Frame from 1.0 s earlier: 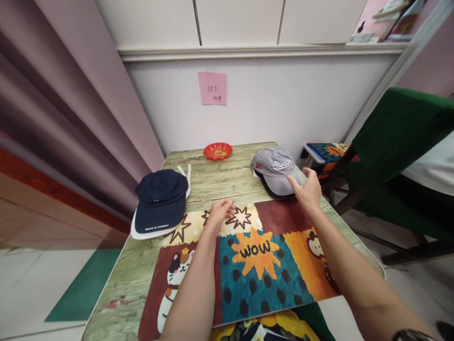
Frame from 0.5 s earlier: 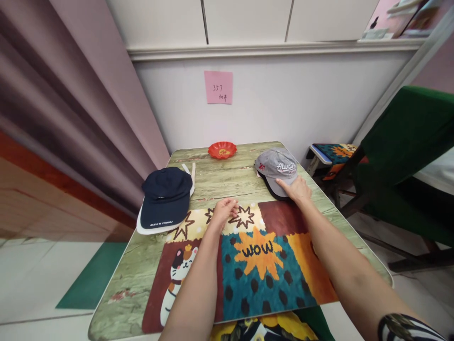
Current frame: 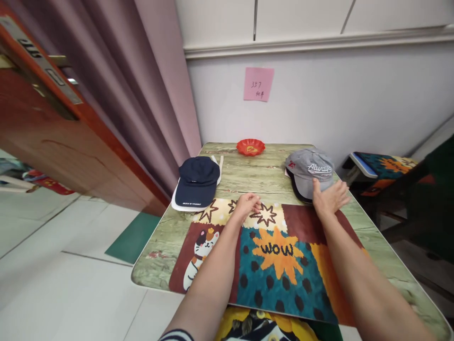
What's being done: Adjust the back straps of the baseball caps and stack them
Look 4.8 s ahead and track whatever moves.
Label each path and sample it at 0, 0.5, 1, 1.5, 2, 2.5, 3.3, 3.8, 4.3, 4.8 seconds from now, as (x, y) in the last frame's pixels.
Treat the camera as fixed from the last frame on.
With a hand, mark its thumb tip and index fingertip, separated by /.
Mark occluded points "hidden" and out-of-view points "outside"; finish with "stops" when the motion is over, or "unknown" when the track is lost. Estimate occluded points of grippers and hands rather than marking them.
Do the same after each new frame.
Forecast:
navy baseball cap: (196, 181) (196, 181) (201, 178) (201, 177) (248, 174) (264, 183) (263, 182) (262, 187) (260, 191) (263, 192)
left hand: (261, 196)/(260, 201) (253, 188)/(252, 189) (197, 171)/(186, 170) (188, 166)/(188, 169) (226, 159)/(225, 164) (235, 165)/(242, 170) (239, 161)/(247, 161) (252, 180)/(247, 179) (252, 181)/(247, 179) (252, 180)/(256, 171)
right hand: (314, 180)/(336, 179) (266, 187)/(263, 190) (260, 190)/(258, 193) (259, 190)/(257, 193) (268, 176)/(255, 172) (295, 168)/(277, 167) (289, 171)/(286, 166) (284, 182)/(281, 180) (266, 188)/(271, 188) (273, 176)/(272, 176)

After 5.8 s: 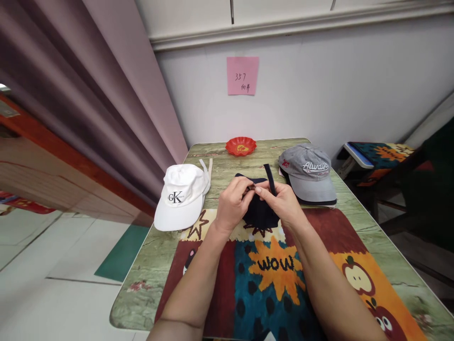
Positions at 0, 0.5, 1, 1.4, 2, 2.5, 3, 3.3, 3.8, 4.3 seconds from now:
navy baseball cap: (259, 208) (257, 204) (255, 197) (255, 199) stops
left hand: (254, 189)/(257, 187) (254, 186)/(245, 183) (246, 180)/(239, 181) (248, 181)/(244, 181) (252, 183)/(248, 183) (255, 185)/(252, 186) (254, 185)/(250, 187) stops
right hand: (254, 188)/(254, 190) (252, 192)/(252, 193) (272, 178)/(265, 182) (263, 185)/(260, 189) (259, 188)/(258, 193) (272, 185)/(267, 180) (266, 190)/(266, 178) (261, 187)/(262, 180) (262, 189)/(261, 193) (259, 190)/(259, 192)

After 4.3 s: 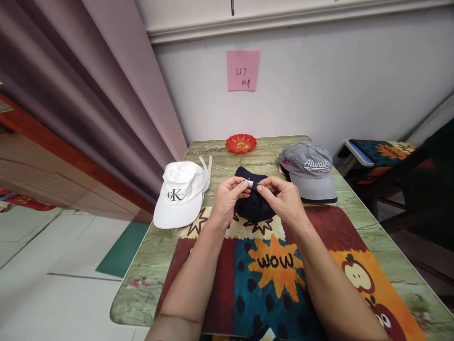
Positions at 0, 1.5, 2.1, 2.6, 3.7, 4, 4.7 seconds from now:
left hand: (251, 182)/(247, 183) (246, 181)/(241, 182) (250, 185)/(239, 185) (254, 184)/(245, 187) (254, 188)/(247, 190) (249, 189)/(244, 194) (243, 183)/(239, 187)
right hand: (259, 187)/(259, 190) (266, 180)/(258, 186) (258, 190)/(255, 189) (253, 189)/(252, 184) (254, 190)/(248, 185) (252, 192)/(249, 187) (252, 195)/(254, 177)

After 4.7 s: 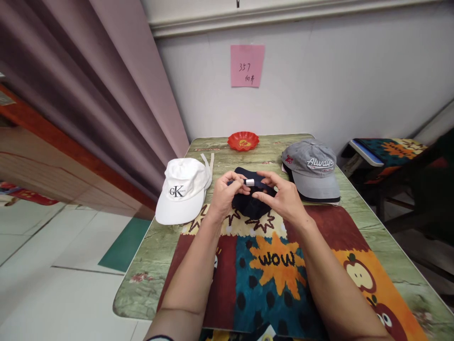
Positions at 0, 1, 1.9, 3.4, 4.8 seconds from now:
navy baseball cap: (253, 197) (255, 196) (249, 192) (250, 195) (313, 153)
left hand: (246, 180)/(241, 185) (255, 188)/(253, 183) (237, 177)/(235, 171) (218, 169)/(230, 166) (245, 176)/(244, 176)
right hand: (254, 193)/(257, 174) (263, 186)/(264, 191) (267, 200)/(270, 196) (287, 176)/(269, 167) (333, 174)/(333, 168)

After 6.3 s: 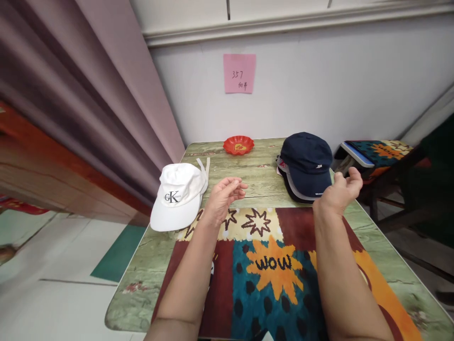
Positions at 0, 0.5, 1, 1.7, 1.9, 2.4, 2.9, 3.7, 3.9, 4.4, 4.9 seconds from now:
white CK baseball cap: (177, 196) (168, 198) (180, 195) (228, 180) (252, 189) (265, 201) (258, 204) (260, 187) (257, 194) (260, 194) (259, 198)
left hand: (241, 181)/(240, 182) (196, 179)/(186, 173) (174, 185)/(167, 186) (206, 172)/(201, 179) (232, 177)/(227, 183) (227, 174)/(253, 180) (215, 174)/(236, 166) (229, 179)/(226, 175) (232, 187)/(233, 183) (249, 197)/(247, 186) (244, 190)/(246, 186)

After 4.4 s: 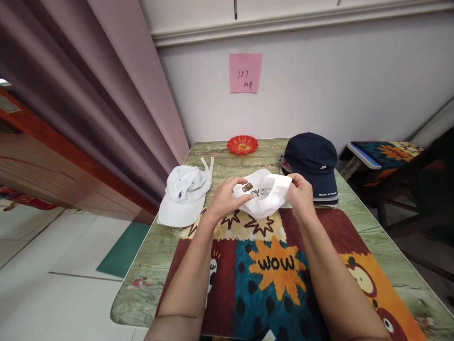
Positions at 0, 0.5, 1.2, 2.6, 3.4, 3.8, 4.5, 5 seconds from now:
left hand: (253, 196)/(250, 185) (247, 189)/(250, 185) (253, 190)/(248, 186) (250, 187)/(247, 177) (253, 189)/(250, 181) stops
right hand: (285, 185)/(284, 181) (281, 179)/(275, 185) (269, 188)/(262, 188) (272, 181)/(269, 181) (265, 184)/(267, 190) (268, 182)/(270, 190) (265, 185)/(268, 193) (265, 186)/(267, 192)

